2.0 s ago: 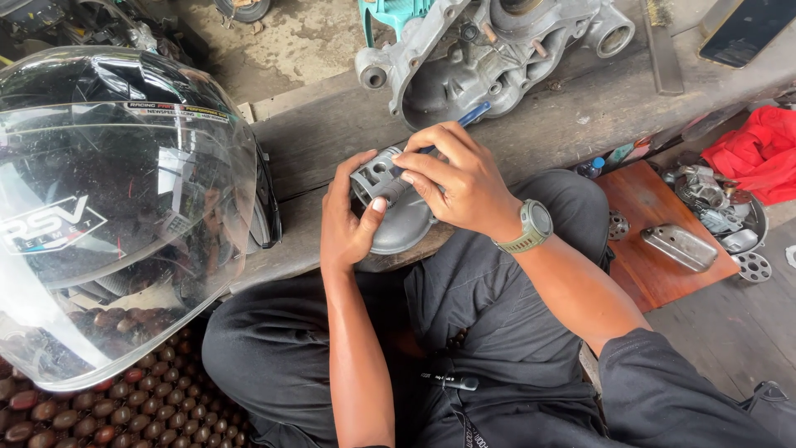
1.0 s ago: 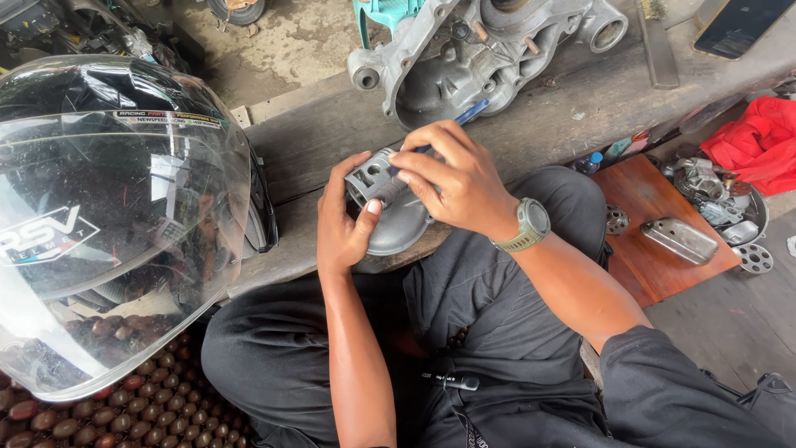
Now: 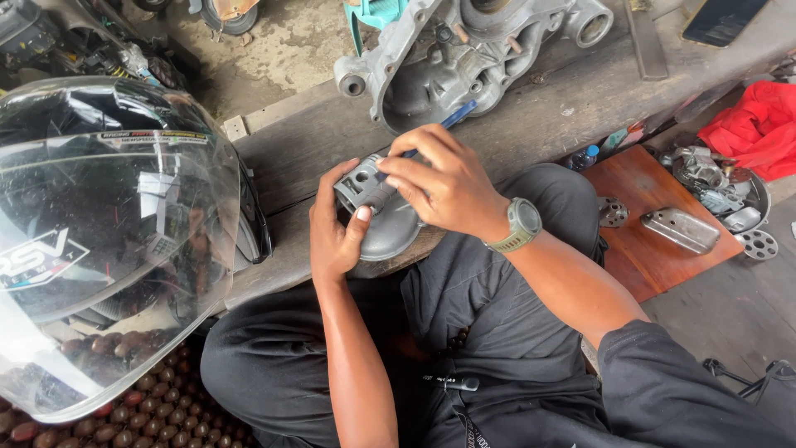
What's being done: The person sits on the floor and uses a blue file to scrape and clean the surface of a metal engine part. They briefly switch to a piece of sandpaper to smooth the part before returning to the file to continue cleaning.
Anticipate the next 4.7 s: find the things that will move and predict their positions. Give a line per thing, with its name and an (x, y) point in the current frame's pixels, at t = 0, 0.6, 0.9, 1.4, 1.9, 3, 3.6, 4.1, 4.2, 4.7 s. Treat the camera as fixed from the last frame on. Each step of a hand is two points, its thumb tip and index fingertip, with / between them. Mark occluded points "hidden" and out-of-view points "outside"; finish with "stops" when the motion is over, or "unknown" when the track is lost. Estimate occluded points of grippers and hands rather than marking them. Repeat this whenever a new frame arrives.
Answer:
blue-handled file: (448, 122) (447, 123) (446, 122) (453, 116) (434, 129) (445, 121) (440, 123) (429, 129) (434, 126) (440, 123)
right hand: (387, 175)/(382, 171) (388, 176)/(380, 172) (386, 177)/(378, 173) (391, 168)/(384, 164) (377, 191)/(372, 186) (386, 179)/(382, 175) (382, 180)/(376, 176) (375, 194)/(369, 187) (378, 186)/(373, 181) (382, 183)/(374, 177)

